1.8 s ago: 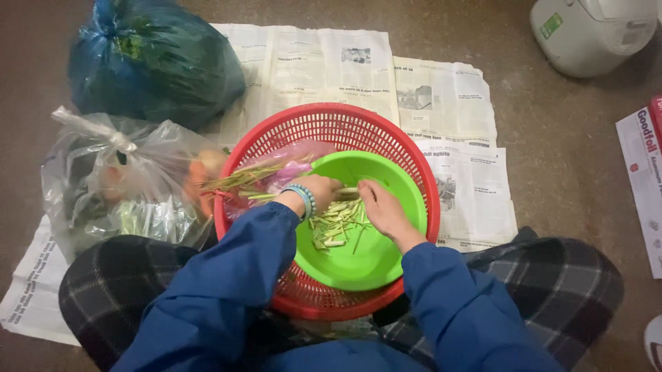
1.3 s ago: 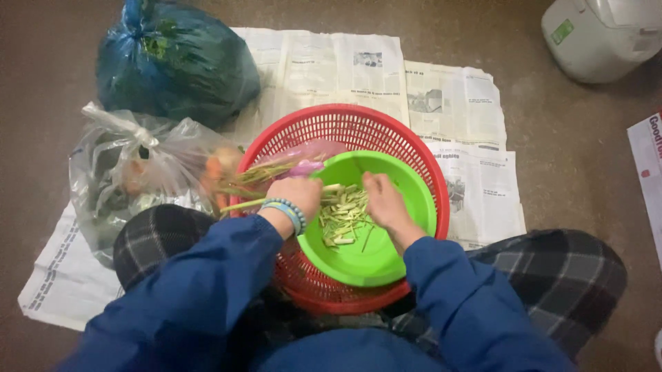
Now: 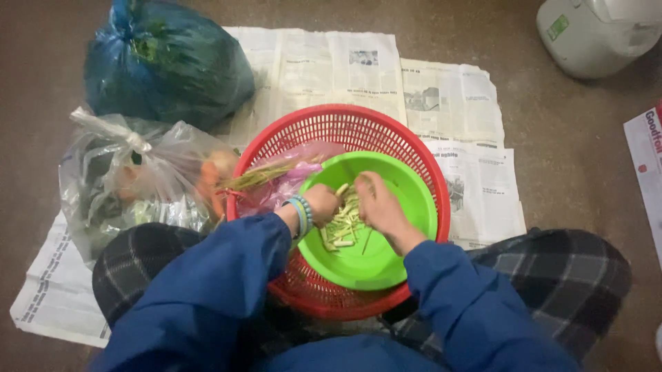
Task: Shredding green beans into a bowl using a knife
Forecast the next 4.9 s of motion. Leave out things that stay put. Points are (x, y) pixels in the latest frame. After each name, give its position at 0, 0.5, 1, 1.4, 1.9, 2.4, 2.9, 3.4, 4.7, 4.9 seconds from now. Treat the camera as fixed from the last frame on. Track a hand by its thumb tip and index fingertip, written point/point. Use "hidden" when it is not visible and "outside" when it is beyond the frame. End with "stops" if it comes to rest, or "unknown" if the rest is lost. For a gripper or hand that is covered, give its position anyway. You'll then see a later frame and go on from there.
knife with wooden handle: (370, 198) (379, 198) (386, 191) (352, 196) (346, 197) (376, 200) (377, 199) (379, 201) (358, 194) (349, 200)
few pale green stalks: (316, 208) (337, 232) (332, 205) (331, 195) (330, 199) (332, 203) (329, 199) (347, 206) (331, 202) (333, 205)
left hand: (336, 202)/(337, 211) (367, 220)/(372, 230) (347, 205)/(346, 199) (337, 200)/(340, 206) (345, 201)/(345, 208) (354, 200)/(352, 204) (340, 195)/(342, 204) (354, 203)/(361, 208) (341, 202)/(343, 198) (346, 205)/(347, 207)
right hand: (357, 181)/(359, 176) (376, 172)/(372, 185) (367, 185)/(371, 191) (351, 190)/(350, 183) (347, 193)/(344, 188) (353, 183)/(361, 195) (360, 175)/(365, 170) (377, 170)/(369, 200) (355, 186)/(350, 184) (348, 195)/(342, 194)

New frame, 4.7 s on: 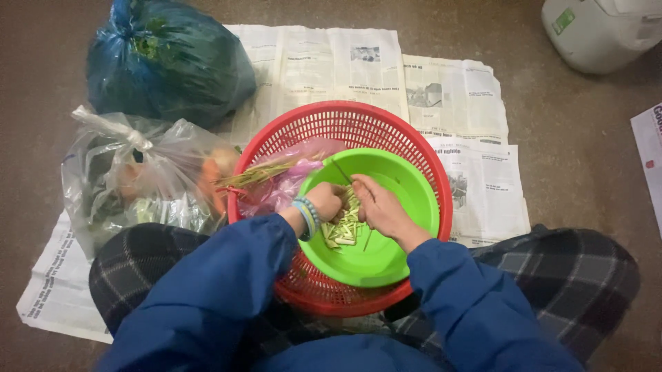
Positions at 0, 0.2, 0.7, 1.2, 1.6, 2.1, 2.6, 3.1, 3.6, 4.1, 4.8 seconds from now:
knife with wooden handle: (359, 191) (350, 196) (374, 198) (380, 198) (376, 198) (391, 189) (412, 184) (403, 187) (391, 193) (387, 199) (377, 201)
bundle of long green stalks: (266, 172) (266, 172) (266, 172) (262, 173) (261, 155) (239, 130) (317, 204) (327, 203) (336, 202) (323, 204) (325, 205)
red plastic tie string: (234, 190) (234, 190) (234, 190) (233, 190) (213, 197) (173, 209) (217, 214) (260, 219) (303, 224) (290, 227) (295, 221)
left hand: (342, 199)/(345, 195) (348, 202)/(349, 204) (350, 223)/(353, 223) (276, 167)/(273, 163) (261, 148)/(256, 151) (215, 135)/(214, 135) (298, 214)/(294, 207) (331, 196)/(328, 199) (351, 204)/(349, 197) (348, 191)/(339, 200) (353, 186)/(352, 204)
right hand: (356, 182)/(352, 181) (349, 192)/(344, 191) (369, 172)/(365, 193) (364, 191)/(379, 189) (362, 190)/(375, 188) (372, 177)/(382, 178) (403, 163)/(406, 167) (392, 179)/(404, 176) (381, 181)/(378, 195) (369, 179)/(369, 165) (363, 188)/(360, 172)

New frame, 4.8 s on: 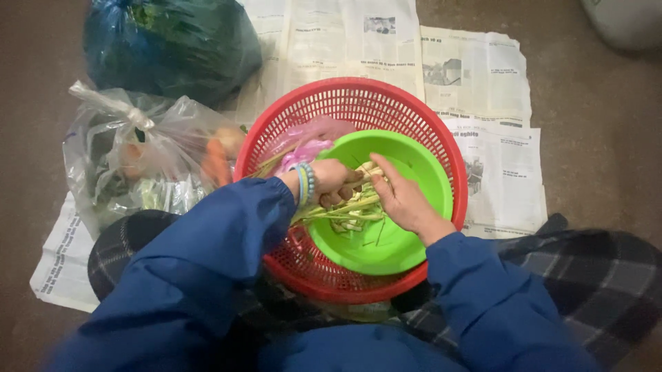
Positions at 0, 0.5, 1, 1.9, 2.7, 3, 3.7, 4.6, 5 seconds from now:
knife with wooden handle: (386, 189) (402, 187) (373, 188) (407, 185) (396, 189) (369, 189) (393, 186) (411, 173) (384, 183)
bundle of long green stalks: (329, 194) (346, 209) (331, 196) (338, 195) (341, 201) (334, 196) (343, 197) (343, 197) (335, 197)
red plastic tie string: (299, 209) (303, 205) (326, 226) (310, 242) (326, 230) (358, 239) (348, 241) (332, 226) (372, 239)
left hand: (361, 172)/(359, 191) (380, 215)/(375, 218) (371, 185)/(361, 194) (363, 179)/(363, 181) (352, 183)/(347, 188) (364, 189)/(361, 190) (370, 192)/(361, 177) (363, 182)/(362, 184) (363, 171)/(365, 183)
right hand: (372, 175)/(368, 157) (399, 154)/(400, 166) (367, 178)/(363, 162) (393, 152)/(395, 143) (388, 161)/(388, 169) (364, 179)/(361, 169) (377, 177)/(379, 180) (395, 162)/(393, 168) (373, 170)/(374, 160)

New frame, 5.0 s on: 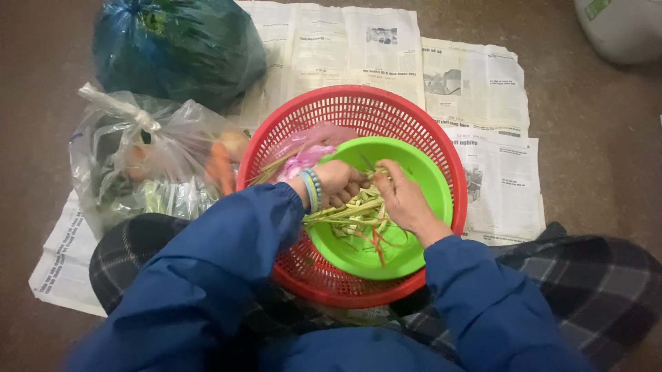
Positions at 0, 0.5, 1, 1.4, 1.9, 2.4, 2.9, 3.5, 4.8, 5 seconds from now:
knife with wooden handle: (385, 186) (403, 187) (394, 187) (391, 188) (373, 188) (403, 187) (403, 185) (390, 190) (386, 188) (375, 188)
bundle of long green stalks: (336, 200) (342, 201) (341, 202) (352, 199) (336, 204) (348, 215) (336, 202) (323, 192) (329, 205) (327, 199)
left hand: (364, 174)/(366, 187) (367, 184)/(371, 195) (359, 184)/(360, 185) (376, 190)/(384, 194) (366, 188)/(367, 189) (390, 196)/(374, 170) (348, 201)/(345, 206) (356, 190)/(360, 195) (381, 221)/(369, 228) (357, 199)/(351, 199)
right hand: (374, 174)/(375, 164) (402, 156)/(390, 181) (383, 161)/(387, 152) (390, 160)/(381, 174) (368, 180)/(361, 167) (399, 156)/(397, 169) (389, 167)/(392, 181) (378, 166)/(384, 170) (379, 172)/(378, 171) (362, 178)/(370, 173)

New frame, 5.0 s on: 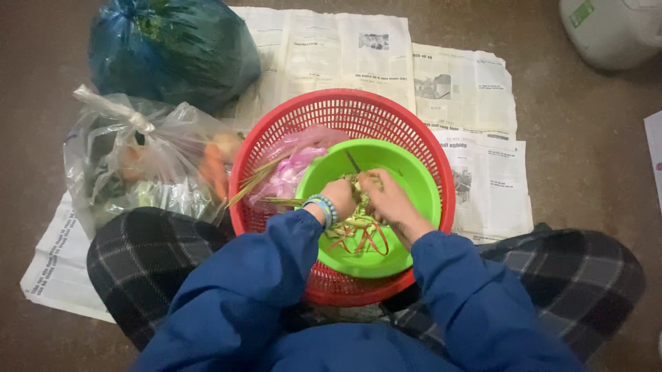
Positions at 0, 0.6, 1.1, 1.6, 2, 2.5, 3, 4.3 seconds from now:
knife with wooden handle: (370, 189) (383, 190) (388, 186) (366, 195) (374, 190) (373, 191) (393, 185) (364, 189)
left hand: (353, 200)/(347, 201) (349, 194)/(342, 199) (362, 194)/(363, 199) (343, 187)/(338, 191) (353, 195)/(354, 194) (366, 203)/(365, 207) (363, 196)/(358, 183) (356, 181)/(357, 186)
right hand: (358, 179)/(365, 175) (371, 172)/(372, 160) (386, 158)/(373, 193) (357, 185)/(355, 176) (369, 177)/(368, 181) (366, 172)/(365, 192) (375, 179)/(378, 181) (355, 179)/(354, 170)

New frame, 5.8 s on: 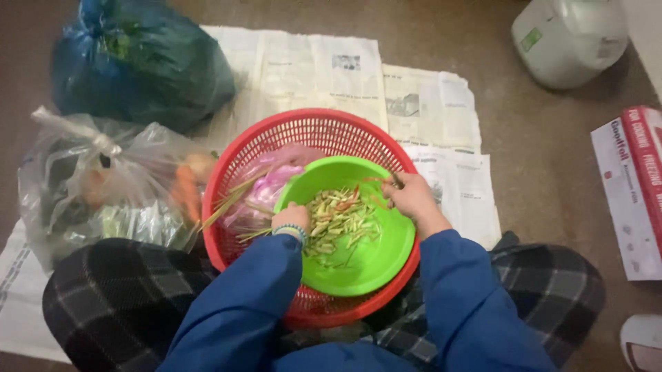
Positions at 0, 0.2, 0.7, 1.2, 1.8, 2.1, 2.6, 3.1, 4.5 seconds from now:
knife with wooden handle: (401, 188) (461, 150) (402, 182) (353, 210) (347, 215) (325, 219) (319, 216) (333, 211) (347, 202)
bundle of long green stalks: (284, 222) (287, 216) (291, 209) (299, 216) (302, 218) (291, 216) (290, 216) (286, 213) (291, 210)
red plastic tie string: (370, 188) (418, 147) (461, 194) stops
left hand: (299, 216)/(297, 217) (301, 215)/(297, 215) (320, 201)/(320, 199) (340, 214)/(339, 213) (336, 222)/(336, 224) (315, 221)/(315, 227) (315, 227)/(313, 230) (308, 217)/(304, 216) (314, 206)/(314, 200)
right hand: (385, 190)/(388, 184) (445, 148)/(446, 146) (385, 167)/(384, 176) (347, 184)/(348, 200) (342, 196)/(342, 211) (321, 211)/(322, 206) (318, 211)/(320, 205) (329, 195)/(332, 198) (342, 179)/(340, 184)

